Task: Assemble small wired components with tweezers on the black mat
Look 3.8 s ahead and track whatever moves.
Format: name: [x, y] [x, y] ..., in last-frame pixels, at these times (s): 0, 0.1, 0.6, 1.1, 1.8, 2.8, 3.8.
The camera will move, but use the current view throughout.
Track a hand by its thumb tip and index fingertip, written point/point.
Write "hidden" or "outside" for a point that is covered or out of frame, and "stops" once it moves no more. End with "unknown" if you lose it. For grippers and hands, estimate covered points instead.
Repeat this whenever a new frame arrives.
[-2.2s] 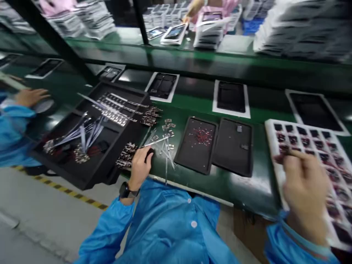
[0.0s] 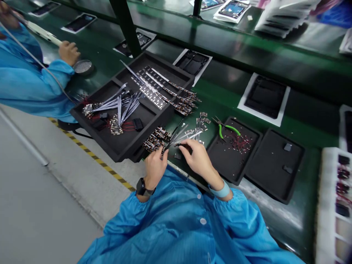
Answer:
ribbon cable with small circuit board: [172, 143] [175, 141] [201, 140] [239, 123] [311, 93] stops
ribbon cable with small circuit board: hidden hidden hidden hidden [199, 151] [216, 132] outside
left hand: [166, 151]/[163, 146] [169, 149]/[165, 143] [182, 138]/[183, 131] [294, 93]/[292, 83] [231, 115]/[226, 107] [217, 155]/[218, 150] outside/[332, 114]
right hand: [181, 147]/[179, 147] [182, 141]/[180, 141] [207, 142]/[203, 139] [297, 178]/[282, 173] [205, 157]/[204, 154] [236, 165]/[232, 159] [314, 206]/[296, 199]

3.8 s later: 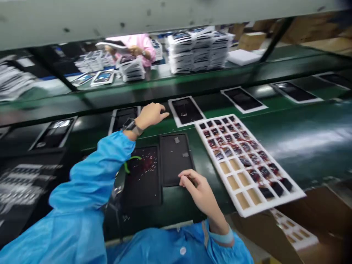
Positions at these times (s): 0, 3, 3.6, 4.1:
left hand: [169, 113]/[164, 112] [227, 92]/[219, 92] [63, 263]/[74, 250] [90, 231]/[79, 220]
right hand: [183, 176]/[179, 178] [211, 185]/[208, 190] [148, 208]/[148, 207] [109, 223]/[109, 211]

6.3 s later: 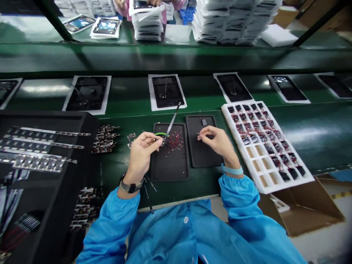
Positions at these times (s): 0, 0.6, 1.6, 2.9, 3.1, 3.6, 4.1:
ribbon cable with small circuit board: [172, 123] [167, 132] [176, 142] [179, 142] [179, 141] [177, 142] [146, 129]
small grey component: [199, 137] [179, 141] [175, 151] [175, 152] [175, 152] [174, 152] hidden
left hand: [164, 141]/[156, 139] [165, 140]/[160, 140] [175, 146]/[167, 146] [175, 148]/[167, 147] [175, 148]/[166, 148] [174, 149]/[166, 148] [142, 135]/[139, 135]
right hand: [200, 136]/[200, 135] [179, 143]/[179, 143] [173, 153]/[176, 155] [173, 153]/[175, 155] [174, 154]/[176, 155] [174, 153]/[174, 155] [165, 155]/[166, 156]

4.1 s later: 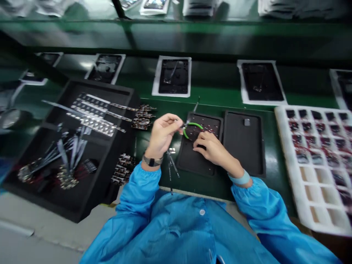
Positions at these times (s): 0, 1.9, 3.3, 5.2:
ribbon cable with small circuit board: [190, 117] [206, 130] [197, 158] hidden
left hand: [185, 122]/[180, 122] [193, 126]/[192, 124] [203, 152]/[205, 152] unknown
right hand: [195, 148]/[195, 149] [213, 141]/[214, 142] [204, 155]/[205, 158] [239, 142]/[237, 144]

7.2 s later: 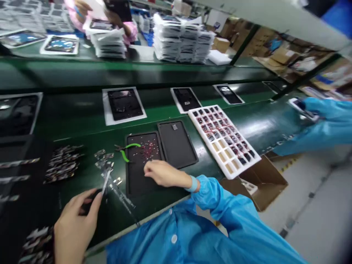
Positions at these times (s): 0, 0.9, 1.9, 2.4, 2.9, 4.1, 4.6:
ribbon cable with small circuit board: hidden [104, 156] [59, 163] [144, 153] [141, 147] [149, 168] [148, 167]
left hand: [99, 195]/[95, 192] [103, 157]/[103, 150] [61, 174]/[32, 177] [141, 156]/[135, 154] [136, 153]/[132, 152] [149, 170]/[149, 168] [150, 171]/[148, 166]
right hand: [145, 176]/[147, 176] [149, 158]/[150, 159] [149, 160]/[150, 162] [143, 162]/[146, 163] [146, 158]/[147, 160] [151, 172]/[152, 172] [150, 170]/[151, 172]

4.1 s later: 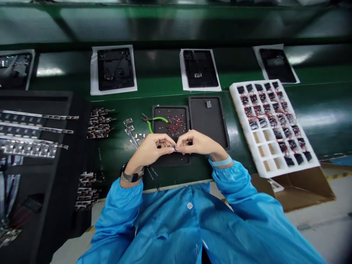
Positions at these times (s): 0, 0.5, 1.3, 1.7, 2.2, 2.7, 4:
ribbon cable with small circuit board: [175, 148] [175, 147] [175, 148] [175, 148] [175, 148] [175, 149] [146, 125]
left hand: [176, 150]/[175, 147] [176, 151]/[175, 146] [176, 151]/[174, 148] [175, 150]/[174, 148] [175, 151]/[173, 149] [175, 152]/[173, 150] [154, 132]/[150, 124]
right hand: [177, 152]/[178, 153] [177, 151]/[177, 152] [177, 152]/[179, 153] [177, 152]/[179, 153] [176, 151]/[177, 153] [176, 152]/[176, 154] [204, 93]/[209, 95]

